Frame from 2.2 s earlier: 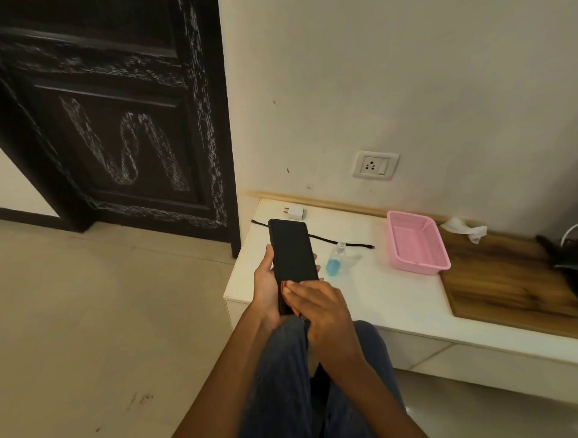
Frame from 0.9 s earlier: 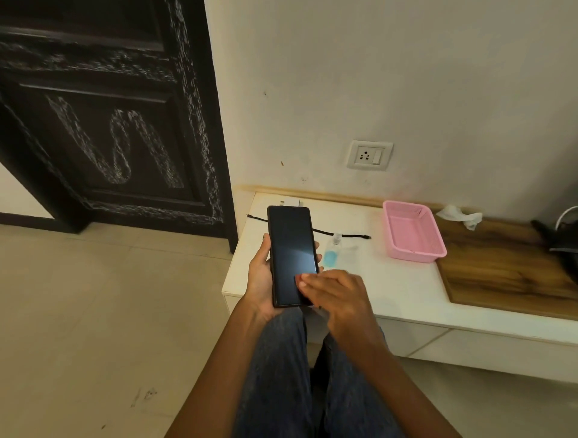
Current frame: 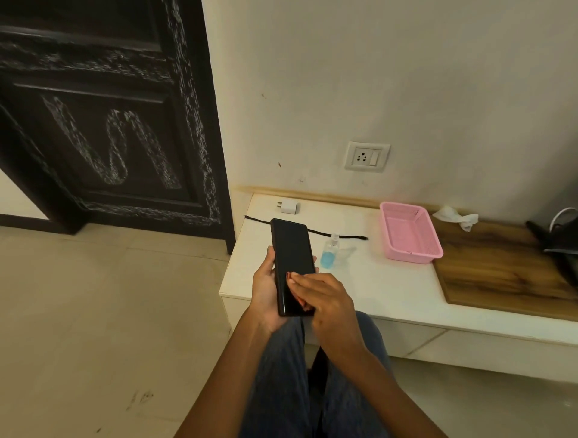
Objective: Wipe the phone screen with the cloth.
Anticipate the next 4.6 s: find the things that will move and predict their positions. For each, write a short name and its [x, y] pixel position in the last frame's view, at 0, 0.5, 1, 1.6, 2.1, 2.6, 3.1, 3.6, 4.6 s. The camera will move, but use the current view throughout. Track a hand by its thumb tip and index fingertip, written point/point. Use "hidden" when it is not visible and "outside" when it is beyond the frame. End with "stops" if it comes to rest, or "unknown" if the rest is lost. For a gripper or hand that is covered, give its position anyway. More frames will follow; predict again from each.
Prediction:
black smartphone: [294, 266] [302, 264] [297, 266] [306, 269] [307, 274] [314, 275] [311, 272] [316, 271] [310, 268]
small orange cloth: [297, 290] [294, 291] [288, 300] [301, 284] [300, 274] [310, 240] [305, 236] [311, 235] [328, 239]
left hand: [273, 246]/[311, 257] [283, 246]/[317, 258] [276, 247]/[312, 258] [288, 246]/[322, 259] [293, 251]/[322, 263] [300, 249]/[330, 260] [295, 247]/[326, 255] [304, 243]/[333, 252] [290, 243]/[326, 259]
right hand: [302, 302]/[293, 280] [282, 301]/[275, 291] [291, 313]/[279, 293] [309, 282]/[294, 270] [317, 274]/[309, 257] [323, 248]/[306, 225] [319, 242]/[300, 221] [325, 244]/[307, 221] [341, 257]/[328, 230]

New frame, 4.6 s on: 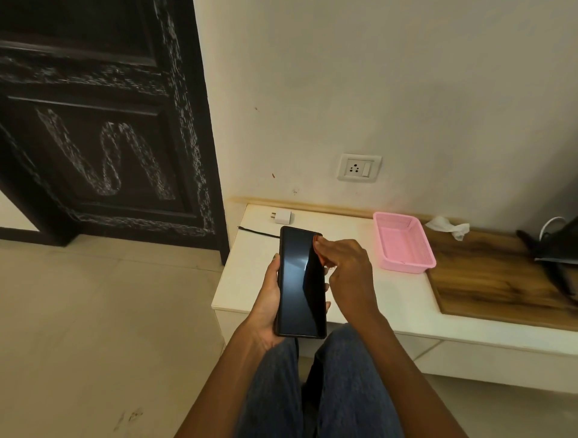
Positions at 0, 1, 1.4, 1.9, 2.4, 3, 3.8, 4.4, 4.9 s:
black smartphone: [302, 281] [298, 287] [298, 288] [299, 285] [306, 293] [307, 297] [298, 300] [307, 298] [314, 294]
small orange cloth: [320, 251] [303, 295] [308, 291] [325, 270] [348, 262] [316, 263] [290, 270] hidden hidden
left hand: [282, 256]/[319, 272] [277, 265]/[316, 281] [275, 264]/[316, 279] [280, 261]/[319, 276] [290, 267]/[327, 281] [289, 269]/[324, 286] [286, 270]/[317, 282] [296, 268]/[319, 281] [301, 262]/[332, 270]
right hand: [333, 269]/[319, 242] [308, 273]/[310, 261] [310, 274]/[317, 271] [325, 268]/[325, 272] [349, 250]/[347, 247] [330, 280]/[314, 257] [310, 304]/[292, 278] [306, 270]/[293, 243] [317, 263]/[296, 239]

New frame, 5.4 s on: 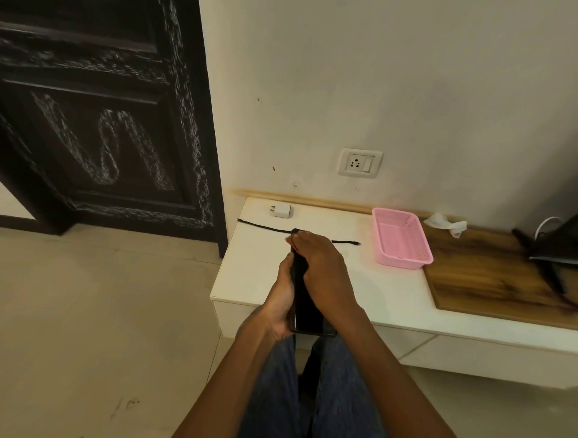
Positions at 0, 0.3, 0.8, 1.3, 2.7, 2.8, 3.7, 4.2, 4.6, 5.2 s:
black smartphone: [307, 285] [306, 281] [297, 282] [296, 283] [281, 274] [283, 273] [289, 283] [283, 278] [299, 282] [290, 278]
small orange cloth: hidden [314, 244] [306, 286] [294, 258] [280, 309] [278, 302] [275, 259] [282, 330] [299, 236] [285, 252]
left hand: [294, 253]/[321, 259] [283, 252]/[316, 267] [272, 258]/[307, 272] [274, 258]/[308, 275] [259, 255]/[293, 260] [263, 255]/[297, 262] [275, 259]/[308, 265] [261, 256]/[299, 264] [281, 258]/[314, 268] [271, 255]/[308, 268]
right hand: [307, 252]/[294, 235] [333, 266]/[313, 240] [316, 310]/[312, 285] [313, 275]/[295, 253] [295, 336]/[280, 310] [285, 334]/[273, 309] [288, 277]/[275, 245] [293, 348]/[282, 326] [318, 239]/[302, 228] [296, 265]/[285, 252]

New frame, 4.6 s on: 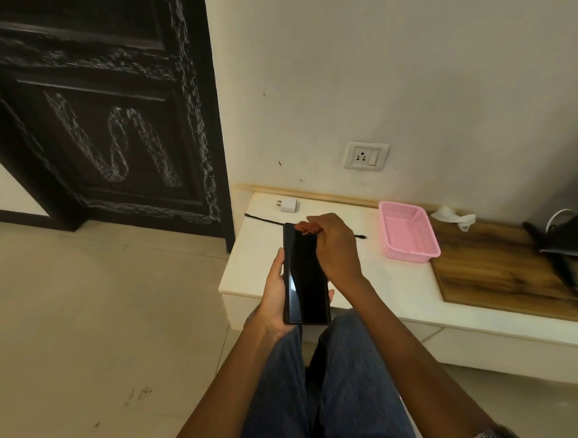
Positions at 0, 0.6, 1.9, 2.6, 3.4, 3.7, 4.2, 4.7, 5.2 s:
black smartphone: [305, 274] [296, 269] [287, 268] [305, 278] [292, 252] [298, 236] [304, 234] [311, 237] [308, 241]
small orange cloth: [305, 228] [292, 244] [284, 303] [290, 241] [312, 298] [322, 298] [351, 307] [358, 313] [337, 288]
left hand: [287, 250]/[320, 260] [278, 247]/[314, 260] [266, 250]/[300, 257] [288, 257]/[318, 263] [274, 233]/[305, 239] [282, 217]/[313, 225] [294, 215]/[319, 223] [288, 215]/[329, 230] [287, 224]/[315, 237]
right hand: [324, 231]/[308, 221] [302, 257]/[292, 244] [291, 332]/[283, 308] [303, 249]/[290, 233] [319, 322]/[312, 308] [334, 300]/[320, 286] [350, 307]/[340, 289] [362, 312]/[346, 296] [341, 285]/[334, 269]

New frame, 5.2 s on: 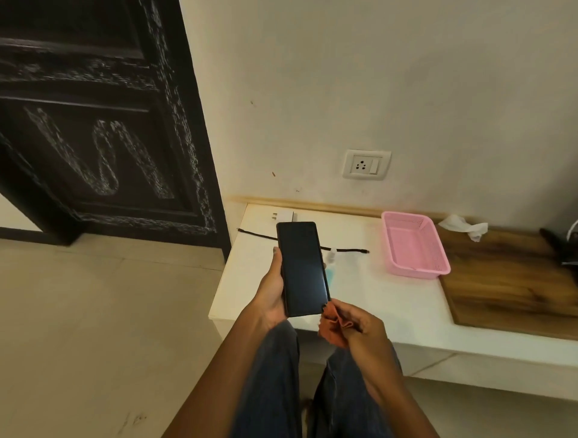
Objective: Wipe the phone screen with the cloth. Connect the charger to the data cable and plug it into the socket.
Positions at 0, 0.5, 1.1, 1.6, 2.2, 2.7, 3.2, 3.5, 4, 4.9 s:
black smartphone: [303, 267] [297, 276] [294, 280] stops
small orange cloth: [334, 327] [314, 313] [307, 315] [326, 305] [353, 303] stops
white charger adapter: [284, 216] [284, 216] [284, 216] [284, 216] [284, 216] [284, 216] [284, 216] [284, 216] [279, 220] [261, 263]
left hand: [277, 251]/[309, 263] [275, 253]/[288, 269] [278, 254]/[278, 264] [280, 256]/[283, 261] [278, 259]/[281, 263] [273, 259]/[276, 259] [267, 259]/[255, 247] [269, 265]/[254, 247] [272, 266]/[255, 249] [264, 257]/[255, 256]
right hand: [339, 323]/[331, 303] [318, 300]/[311, 301] [313, 303]/[305, 307] [324, 301]/[330, 299] [350, 293]/[356, 294] [364, 287]/[372, 285] [332, 233]/[325, 230] [294, 221]/[294, 213] [280, 226]/[283, 210] [252, 226]/[256, 224]

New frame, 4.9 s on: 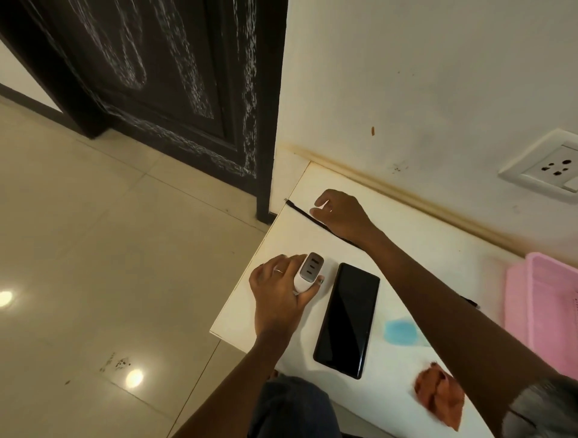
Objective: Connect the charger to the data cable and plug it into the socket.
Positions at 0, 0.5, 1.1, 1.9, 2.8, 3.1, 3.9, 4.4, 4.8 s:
white charger adapter: [308, 273] [310, 272] [310, 272] [309, 275] [309, 272] [326, 245] outside outside [571, 200]
black data cable: [348, 241] [430, 282] [419, 255] [397, 248] [392, 244] [405, 237] [428, 215] [454, 215] [416, 237]
left hand: [318, 272]/[301, 255] [319, 271]/[304, 255] [320, 272]/[305, 256] [316, 276]/[302, 259] [313, 273]/[296, 249] [322, 275]/[290, 243] [470, 208]/[468, 213] [433, 217]/[428, 235] [400, 240]/[409, 255]
right hand: [311, 209]/[317, 205] [303, 206]/[303, 208] [327, 256]/[326, 254] [313, 262]/[312, 251] [296, 281]/[313, 246] [314, 264]/[333, 221] [549, 76]/outside outside [540, 200]/outside

